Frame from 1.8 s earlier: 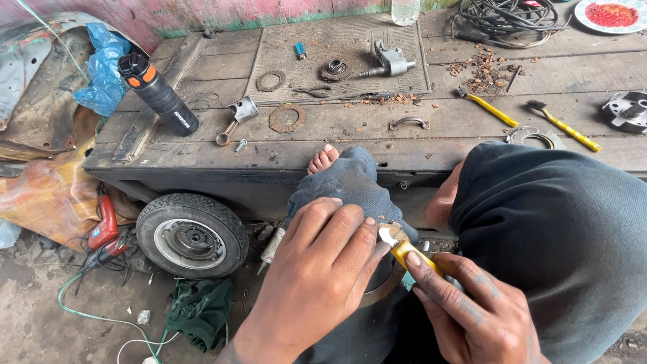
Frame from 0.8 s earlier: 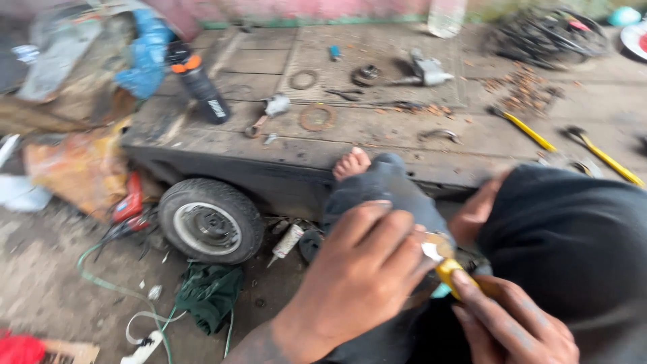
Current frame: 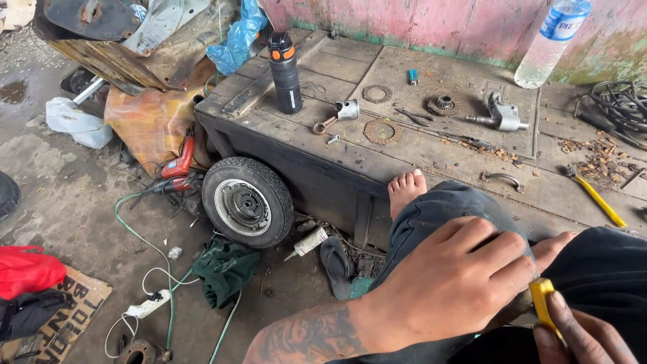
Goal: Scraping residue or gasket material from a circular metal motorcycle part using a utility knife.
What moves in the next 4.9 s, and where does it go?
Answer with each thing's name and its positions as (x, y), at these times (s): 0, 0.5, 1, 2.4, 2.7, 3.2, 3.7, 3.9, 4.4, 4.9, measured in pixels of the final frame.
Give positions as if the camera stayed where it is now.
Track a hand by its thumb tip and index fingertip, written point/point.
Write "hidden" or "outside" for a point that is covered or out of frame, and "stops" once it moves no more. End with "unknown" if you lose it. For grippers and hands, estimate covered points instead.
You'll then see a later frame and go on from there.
yellow utility knife: (548, 307) (539, 315) (536, 319) (542, 309) (543, 308) (547, 315) (550, 310) stops
metal clutch plate ring with brown residue: (500, 291) (497, 285) (505, 287) (508, 286) (508, 285) (515, 288) (514, 287) (513, 287) (514, 287) (517, 291)
left hand: (520, 264)/(556, 242) (512, 260)/(543, 244) (518, 266)/(505, 275) (541, 277)/(523, 258) (542, 276)/(523, 258) (550, 284)/(526, 260) (546, 276)/(520, 259) (544, 281)/(521, 259) (540, 277)/(518, 256) (544, 282)/(525, 261)
right hand: (544, 321)/(555, 293) (532, 328)/(545, 301) (532, 338)/(541, 306) (531, 333)/(543, 303) (533, 329)/(546, 302) (534, 334)/(547, 305) (538, 332)/(550, 302) (541, 336)/(549, 307) (541, 331)/(548, 302) (545, 336)/(549, 305)

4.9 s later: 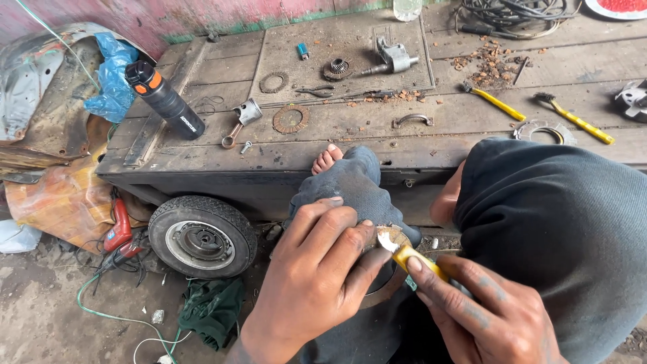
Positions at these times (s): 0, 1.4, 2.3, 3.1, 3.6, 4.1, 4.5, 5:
yellow utility knife: (421, 266) (424, 267) (427, 266) (424, 272) (429, 266) (454, 271) (470, 293) (465, 243)
left hand: (391, 247)/(369, 232) (375, 248)/(361, 239) (375, 257)/(359, 235) (395, 249)/(373, 228) (401, 242)/(375, 229) (400, 254)/(374, 238) (379, 231)/(358, 244) (372, 228)/(356, 235)
right hand: (424, 290)/(413, 261) (432, 269)/(422, 255) (430, 279)/(423, 255) (427, 294)/(421, 265) (430, 291)/(424, 258) (457, 294)/(455, 249) (493, 283)/(454, 260) (471, 238)/(451, 227)

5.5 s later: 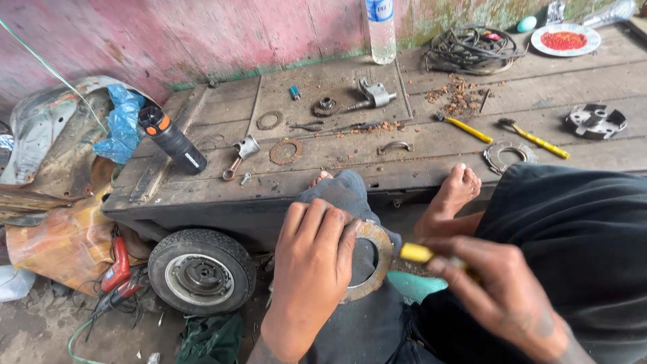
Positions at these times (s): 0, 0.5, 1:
yellow utility knife: (433, 259) (452, 241) (420, 245)
left hand: (357, 224)/(345, 236) (363, 227)/(348, 235) (370, 221)/(358, 228)
right hand: (434, 268)/(421, 249) (446, 248)/(436, 227) (397, 261)/(405, 255)

